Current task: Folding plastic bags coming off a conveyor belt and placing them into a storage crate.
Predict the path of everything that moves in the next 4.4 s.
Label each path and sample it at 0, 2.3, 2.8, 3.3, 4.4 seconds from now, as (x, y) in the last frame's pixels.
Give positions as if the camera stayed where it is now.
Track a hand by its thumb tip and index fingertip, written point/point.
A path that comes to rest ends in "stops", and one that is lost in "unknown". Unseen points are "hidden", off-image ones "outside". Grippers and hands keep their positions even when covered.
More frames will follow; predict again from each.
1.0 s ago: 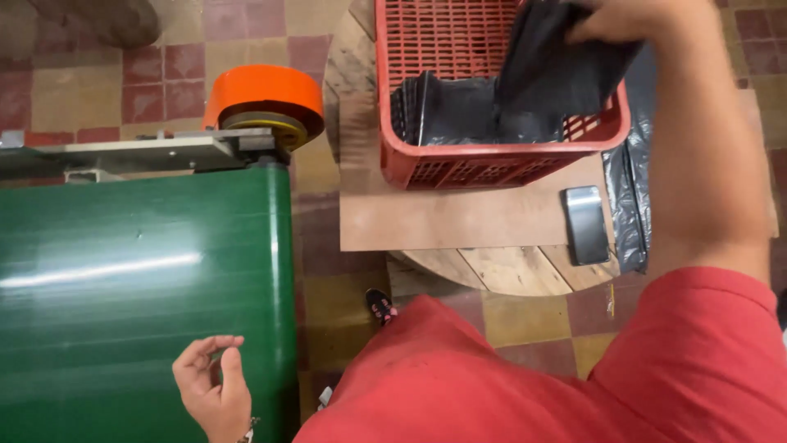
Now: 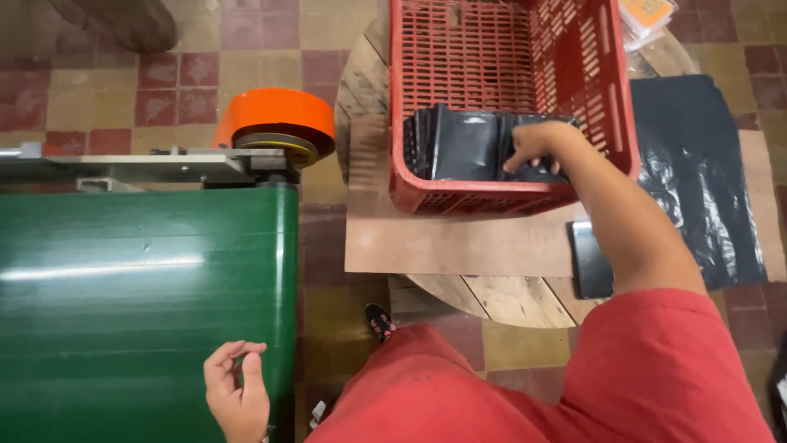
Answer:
left hand: (248, 355)/(241, 346) outside outside outside (289, 429)/(243, 432)
right hand: (506, 171)/(521, 157) outside unknown

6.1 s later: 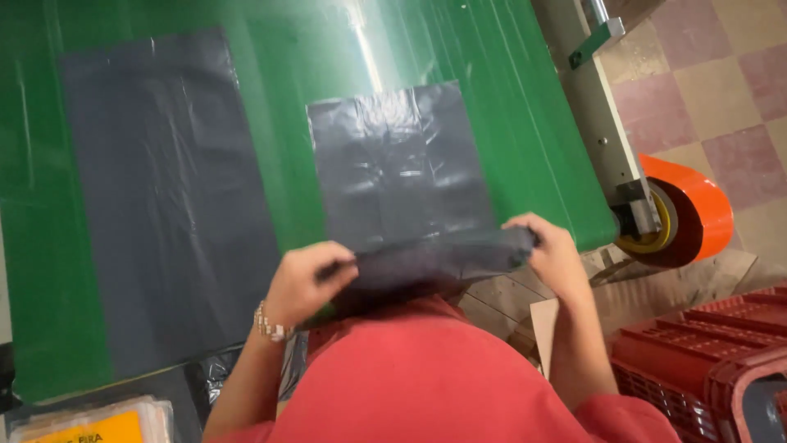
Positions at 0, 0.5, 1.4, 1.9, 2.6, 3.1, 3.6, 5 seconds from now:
black plastic bag: (406, 203) (399, 177) (395, 202) (396, 207) (394, 214) (419, 225) (435, 207) (438, 204)
black plastic bag: (170, 203) (170, 203) (170, 203) (170, 203) (170, 203) (170, 203) (170, 203) (157, 189)
left hand: (356, 270)/(354, 262) (328, 124)/(316, 128) (293, 158)/(350, 163) (317, 210)/(308, 198) (373, 264)/(347, 213) (416, 254)/(407, 244) (404, 192)/(387, 195) (98, 270)/(158, 274)
right hand: (510, 246)/(505, 230) (452, 122)/(464, 112) (454, 166)/(453, 155) (475, 226)/(466, 221) (433, 204)/(458, 161) (400, 280)/(390, 265) (455, 222)/(452, 227) (233, 266)/(215, 261)

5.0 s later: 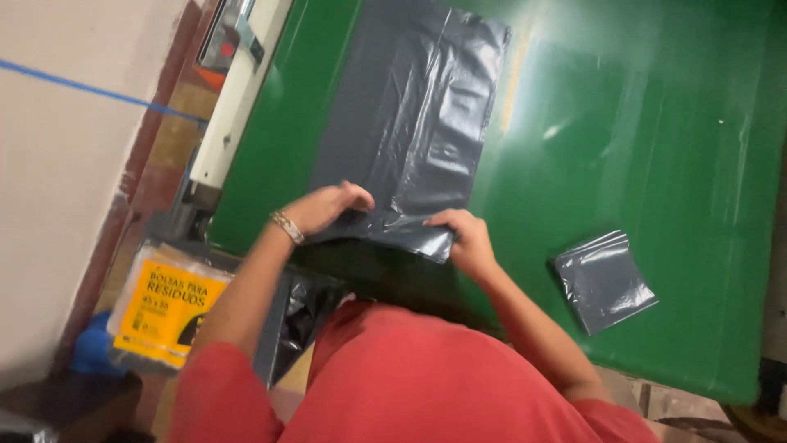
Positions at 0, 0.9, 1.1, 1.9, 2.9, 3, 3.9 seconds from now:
black plastic bag: (406, 135) (428, 82) (427, 82) (412, 110) (421, 170) (422, 169) (541, 232)
left hand: (352, 182)/(374, 206) (346, 79)/(335, 82) (355, 79)/(338, 66) (333, 38)/(362, 58) (393, 125)/(394, 170) (392, 124)/(392, 155) (535, 224)/(523, 206)
right hand: (434, 234)/(430, 223) (499, 44)/(507, 46) (494, 45)/(513, 27) (470, 135)/(464, 124) (413, 211)/(408, 209) (434, 195)/(430, 180) (576, 263)/(626, 269)

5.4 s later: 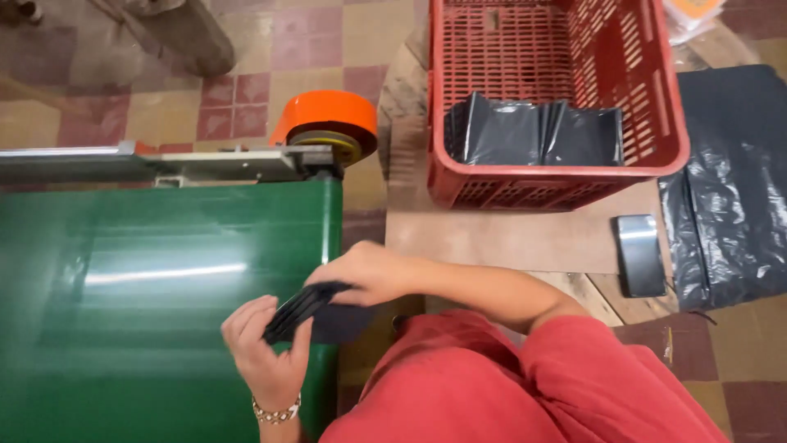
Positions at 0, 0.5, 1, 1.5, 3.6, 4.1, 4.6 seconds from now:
black plastic bag: (322, 315) (518, 10) (490, 79) (473, 112) hidden hidden hidden
black plastic bag: (310, 305) (518, 2) (484, 71) (472, 104) hidden hidden hidden
left hand: (305, 316)/(272, 310) (332, 288)/(316, 278) (345, 292)/(323, 284) (340, 291)/(322, 285) unknown
right hand: (334, 301)/(308, 288) outside (494, 54)/(486, 51) (463, 87)/(459, 89) outside outside unknown

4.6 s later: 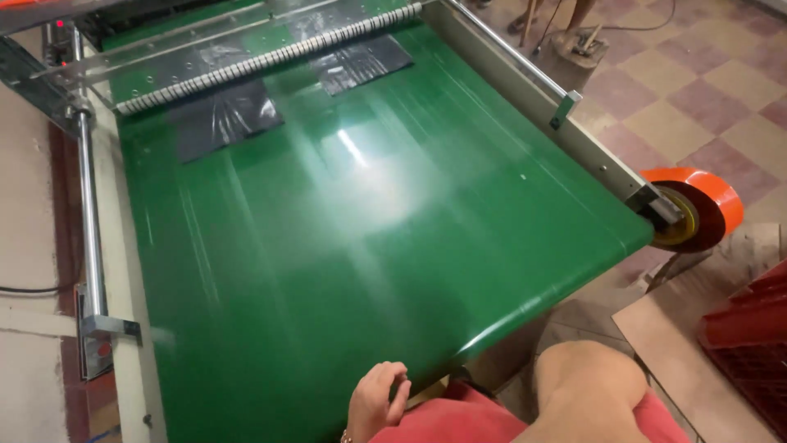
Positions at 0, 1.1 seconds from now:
black plastic bag: (350, 52) (482, 195)
left hand: (406, 380)/(405, 374) (516, 340)/(510, 298)
right hand: outside (558, 248)/(578, 246)

